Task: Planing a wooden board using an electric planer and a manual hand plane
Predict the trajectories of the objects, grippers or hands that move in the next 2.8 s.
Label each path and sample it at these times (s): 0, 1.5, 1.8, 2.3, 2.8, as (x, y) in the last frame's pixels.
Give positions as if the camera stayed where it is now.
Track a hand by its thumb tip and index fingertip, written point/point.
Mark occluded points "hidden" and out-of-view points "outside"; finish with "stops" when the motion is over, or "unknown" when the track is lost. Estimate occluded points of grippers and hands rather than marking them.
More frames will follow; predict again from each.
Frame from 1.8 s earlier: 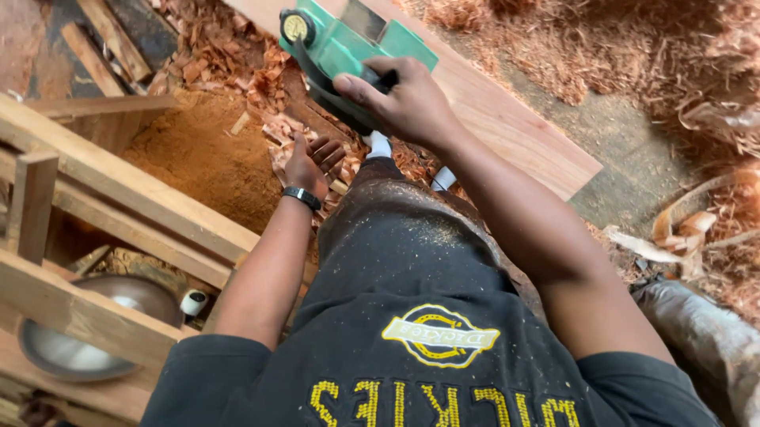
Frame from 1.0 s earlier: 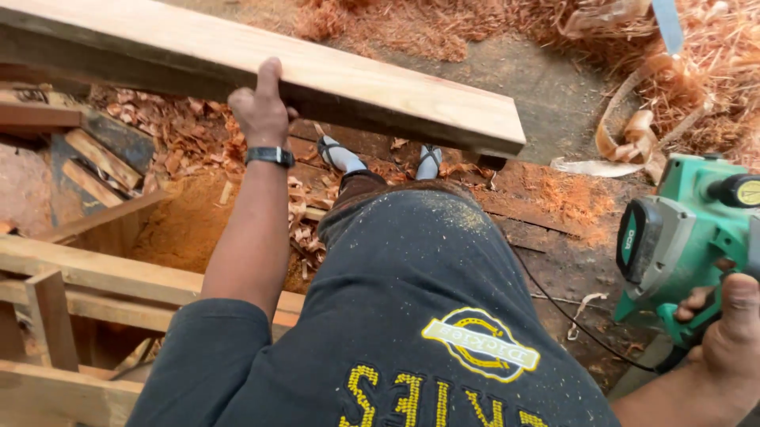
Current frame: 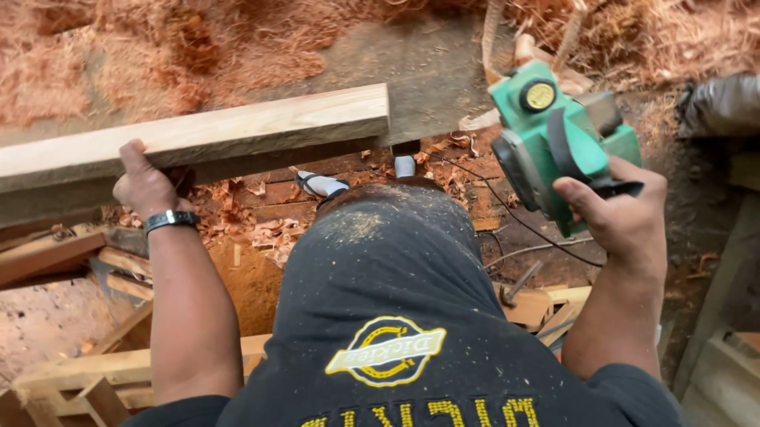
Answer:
green electric planer: (565, 145) (437, 164) (419, 162) (330, 164) (430, 134)
long pale wooden board: (190, 136) (214, 167) (214, 169) (212, 166) (236, 166)
left hand: (135, 140)/(141, 173) (214, 179)/(228, 205) (214, 177)/(228, 200) (212, 177)/(229, 192) (219, 175)/(237, 198)
right hand: (557, 180)/(571, 169) (473, 203)/(464, 174) (451, 202)/(444, 175) (354, 207)/(355, 180) (470, 166)/(466, 141)

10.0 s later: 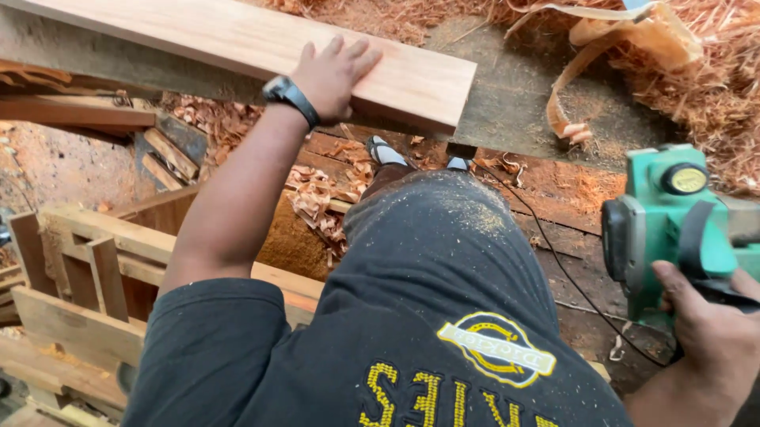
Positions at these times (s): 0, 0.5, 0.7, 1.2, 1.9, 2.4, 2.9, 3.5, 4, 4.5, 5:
green electric planer: (674, 235) (562, 169) (514, 159) (455, 138) (488, 107) (493, 113) (430, 95) (326, 66) (220, 42) (110, 35) (210, 60)
long pale wooden board: (243, 45) (398, 88) stops
left hand: (341, 100)/(382, 51) (358, 120)/(379, 72) (358, 123)/(358, 74) (321, 211)/(298, 191) (323, 209)/(309, 201) (341, 220)/(332, 217) (319, 215)/(314, 215) (310, 199)/(305, 196) (305, 209)/(305, 210) (268, 210)/(275, 211) (285, 217)/(287, 219)
right hand: (659, 257)/(677, 282) (564, 225)/(580, 198) (524, 210)/(533, 182) (467, 190)/(480, 173) (503, 155)/(531, 138) (512, 162)/(522, 138) (449, 141)/(468, 123) (346, 100)/(362, 84) (236, 71)/(249, 59) (102, 44)/(110, 23) unknown

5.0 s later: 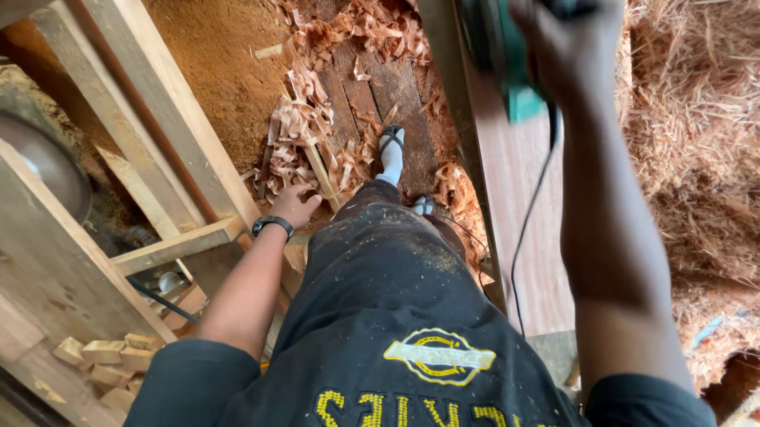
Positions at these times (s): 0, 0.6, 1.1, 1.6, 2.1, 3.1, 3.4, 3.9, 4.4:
green electric planer: (517, 146) (520, 240) (502, 112) outside (510, 100) (566, 295) (565, 233) (549, 53) outside
left hand: (322, 197)/(311, 186) (355, 204)/(348, 193) (327, 206)/(321, 198) (320, 189)/(313, 184) (313, 171)/(306, 163) (408, 173)/(396, 156) (382, 148)/(371, 134) (344, 97)/(339, 90) (320, 75)/(312, 71)

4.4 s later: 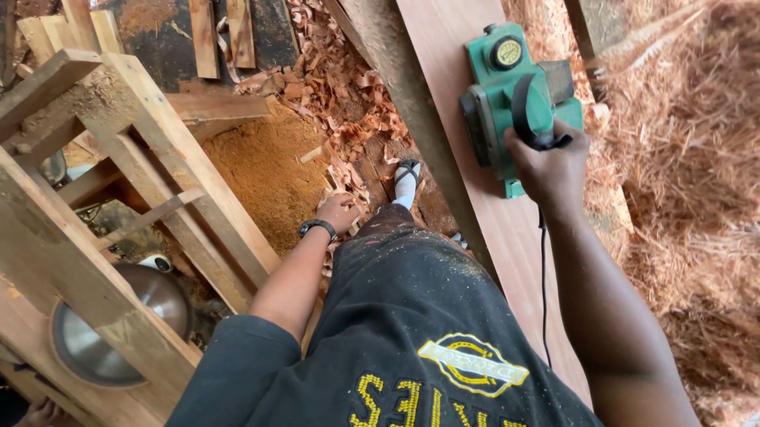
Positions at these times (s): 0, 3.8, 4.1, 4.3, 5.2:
green electric planer: (520, 107) hidden outside stops
left hand: (363, 207)/(355, 197) (590, 334)/(581, 262) (585, 264)/(547, 199) (568, 179)/(526, 125) (547, 159)/(521, 110)

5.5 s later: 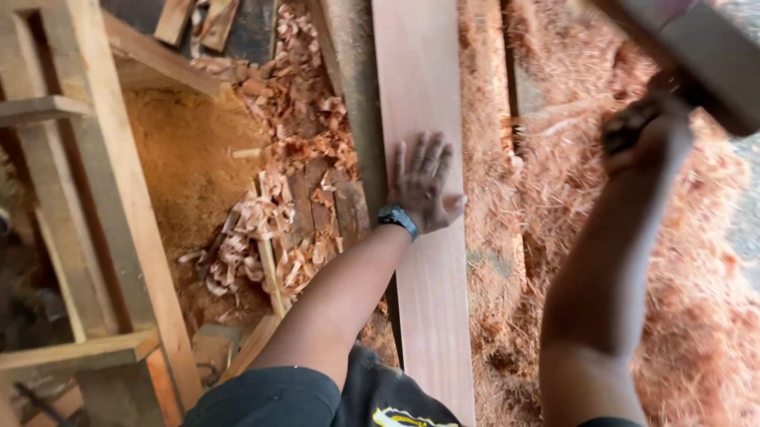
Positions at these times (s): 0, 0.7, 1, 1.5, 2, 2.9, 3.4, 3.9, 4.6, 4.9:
dark wooden hand plane: (689, 53) (637, 351) outside outside outside (410, 277) (414, 376) outside (392, 239) (392, 203)
left hand: (464, 194)/(450, 139) (544, 296)/(540, 241) outside outside outside (360, 306)/(373, 275) (384, 403)/(406, 380) outside (373, 265)/(392, 231) (359, 214)/(373, 194)
right hand: (646, 80)/(656, 107) (607, 407)/(611, 391) outside outside outside (428, 285)/(427, 279) (433, 384)/(418, 375) outside (408, 249)/(402, 228) (415, 208)/(400, 174)

